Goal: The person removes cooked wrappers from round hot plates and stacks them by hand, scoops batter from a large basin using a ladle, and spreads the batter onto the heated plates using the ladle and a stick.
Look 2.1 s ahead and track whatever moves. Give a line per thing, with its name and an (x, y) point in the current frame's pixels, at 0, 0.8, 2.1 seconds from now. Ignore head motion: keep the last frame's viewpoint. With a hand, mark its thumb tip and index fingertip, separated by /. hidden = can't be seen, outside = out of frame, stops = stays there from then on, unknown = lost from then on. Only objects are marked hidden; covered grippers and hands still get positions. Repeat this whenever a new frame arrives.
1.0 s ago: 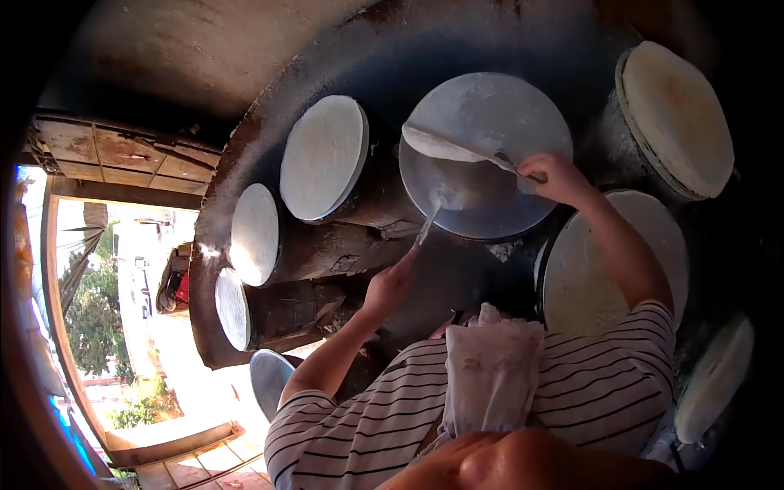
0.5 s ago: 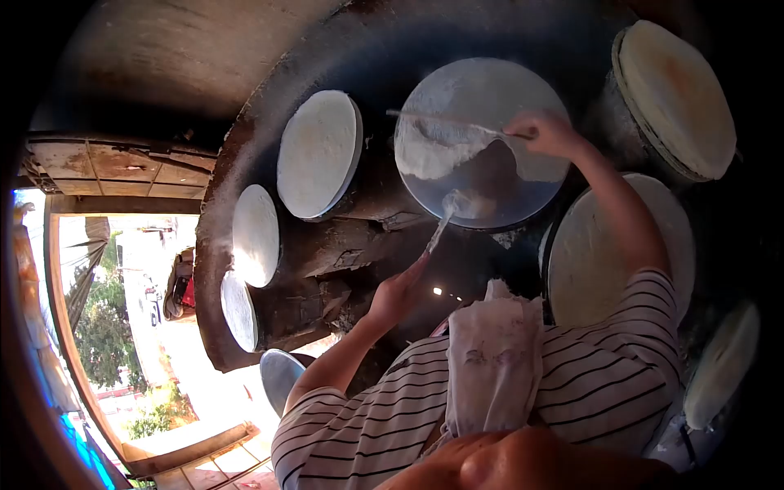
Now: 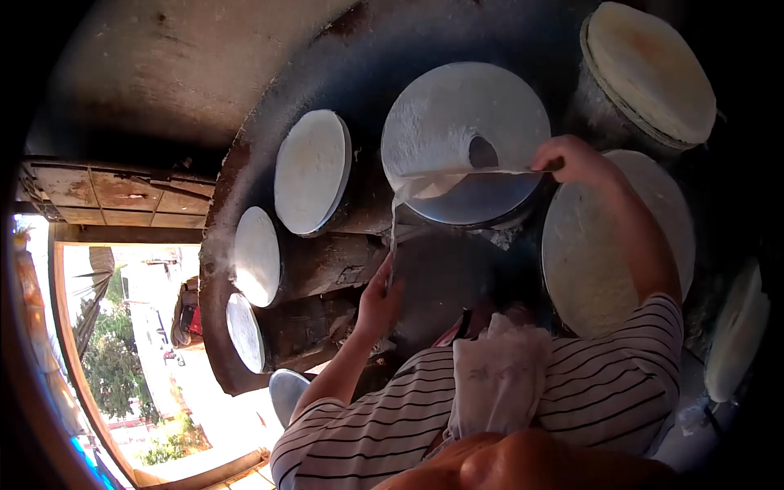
metal ladle: (393, 233) (261, 259) (386, 209)
batter-coated spreading stick: (478, 171) (400, 231) (514, 187)
left hand: (400, 286)/(392, 259) (279, 296)/(267, 262) (387, 259)/(385, 215)
right hand: (551, 168)/(533, 160) (399, 254)/(407, 245) (518, 220)/(524, 205)

